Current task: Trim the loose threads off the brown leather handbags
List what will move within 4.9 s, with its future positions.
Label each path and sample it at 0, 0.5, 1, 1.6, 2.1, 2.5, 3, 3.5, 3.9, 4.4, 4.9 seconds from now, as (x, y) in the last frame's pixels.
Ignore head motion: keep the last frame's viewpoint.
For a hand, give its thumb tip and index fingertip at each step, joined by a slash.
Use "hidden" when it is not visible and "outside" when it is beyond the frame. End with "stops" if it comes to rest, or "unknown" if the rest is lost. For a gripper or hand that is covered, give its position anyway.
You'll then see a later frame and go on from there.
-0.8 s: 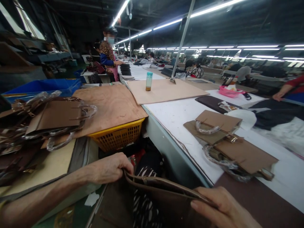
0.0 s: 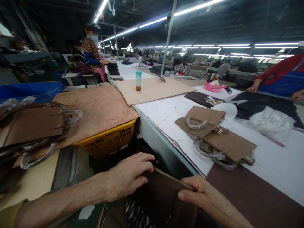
left hand: (142, 179)/(152, 175) (154, 174)/(149, 180) (145, 173)/(141, 179) (151, 175)/(148, 180) (151, 177)/(147, 181) (150, 173)/(147, 177) (145, 171)/(145, 172) (145, 170)/(145, 172) (146, 170)/(145, 173) (148, 173)/(147, 177) (149, 173)/(149, 177)
right hand: (179, 196)/(187, 204) (186, 197)/(191, 204) (177, 192)/(178, 194) (182, 185)/(184, 197) (179, 180)/(184, 194) (177, 178)/(183, 192) (177, 179)/(183, 193) (176, 177)/(182, 193) (178, 181)/(180, 194) (175, 184)/(173, 191) (159, 175)/(161, 184)

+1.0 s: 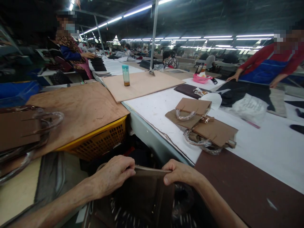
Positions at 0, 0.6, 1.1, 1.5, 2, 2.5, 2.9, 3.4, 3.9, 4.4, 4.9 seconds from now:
left hand: (133, 171)/(129, 177) (140, 172)/(137, 177) (140, 173)/(136, 178) (139, 170)/(136, 174) (134, 169)/(134, 170) (134, 167)/(133, 169) (134, 167)/(133, 171) (137, 170)/(136, 174) (138, 169)/(138, 174) (135, 171)/(137, 173) (133, 167)/(135, 170)
right hand: (166, 184)/(168, 186) (170, 176)/(173, 188) (168, 172)/(173, 184) (167, 170)/(173, 183) (166, 171)/(173, 183) (165, 170)/(172, 183) (167, 173)/(170, 185) (165, 176)/(164, 183) (149, 169)/(152, 178) (146, 168)/(147, 177) (146, 167)/(147, 175)

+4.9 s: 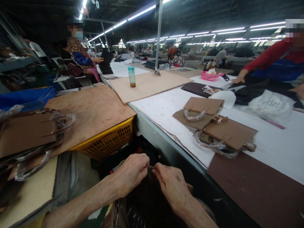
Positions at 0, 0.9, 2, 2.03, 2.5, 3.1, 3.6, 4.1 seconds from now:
brown leather handbag: (149, 200) (148, 198) (139, 193) stops
left hand: (142, 170)/(144, 172) (136, 174)/(145, 159) (130, 170)/(136, 171) (130, 170)/(136, 171) (132, 167)/(133, 171) (133, 166)/(133, 172) (130, 165)/(129, 165) (133, 166)/(137, 167)
right hand: (156, 169)/(157, 178) (153, 167)/(155, 176) (151, 165)/(152, 172) (151, 164)/(152, 172) (152, 163)/(153, 171) (152, 164)/(153, 171) (149, 165)/(151, 172) (149, 165)/(152, 173)

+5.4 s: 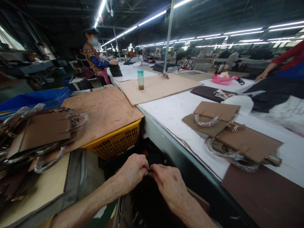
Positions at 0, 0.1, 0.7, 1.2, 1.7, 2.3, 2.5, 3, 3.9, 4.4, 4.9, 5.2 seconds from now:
left hand: (144, 171)/(148, 176) (144, 172)/(150, 177) (144, 170)/(147, 174) (143, 180)/(148, 168) (143, 172)/(144, 179) (144, 173)/(148, 181) (144, 173)/(149, 180) (144, 171)/(149, 181) (144, 174)/(150, 182) (144, 178)/(153, 176) (145, 187)/(149, 155) (141, 187)/(145, 154)
right hand: (152, 172)/(153, 178) (153, 171)/(154, 179) (152, 170)/(151, 174) (154, 170)/(155, 179) (159, 171)/(161, 181) (158, 175)/(158, 179) (156, 174)/(152, 179) (155, 173)/(154, 181) (155, 173)/(152, 178) (157, 171)/(155, 179) (156, 179)/(149, 174) (152, 175)/(146, 171)

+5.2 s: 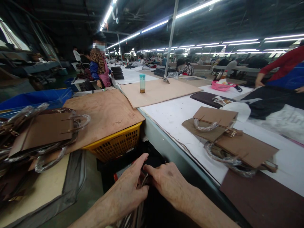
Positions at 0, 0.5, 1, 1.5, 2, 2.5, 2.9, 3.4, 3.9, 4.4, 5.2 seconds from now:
brown leather handbag: (151, 205) (162, 189) (165, 177) (165, 181) (146, 203) (146, 217) (143, 215) (143, 216) (143, 217) (145, 216) (146, 213)
left hand: (143, 188)/(147, 156) (149, 177)/(151, 153) (150, 149)/(155, 148) (152, 160)/(155, 153) (137, 182)/(144, 177) (138, 198)/(145, 191) (139, 195)/(146, 183) (141, 185)/(143, 182) (139, 184)/(140, 184) (142, 185)/(145, 185) (140, 178)/(142, 179)
right hand: (153, 177)/(147, 172) (172, 146)/(173, 150) (176, 141)/(177, 145) (178, 156)/(179, 158) (172, 196)/(177, 206) (176, 206)/(184, 214) (173, 203)/(180, 216) (173, 205)/(181, 215) (173, 206)/(183, 214) (174, 205)/(184, 211) (175, 203)/(184, 211)

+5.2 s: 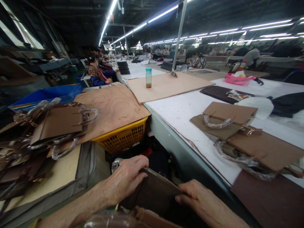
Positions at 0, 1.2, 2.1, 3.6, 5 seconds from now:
brown leather handbag: (151, 206) (156, 210) (162, 211) (159, 208) (155, 208)
left hand: (145, 172)/(147, 173) (149, 185)/(149, 188) (151, 191)/(148, 197) (147, 171)/(150, 178) (159, 178)/(159, 181)
right hand: (181, 200)/(190, 209) (181, 197)/(189, 204) (181, 195)/(187, 201) (176, 193)/(180, 204) (171, 183)/(179, 193)

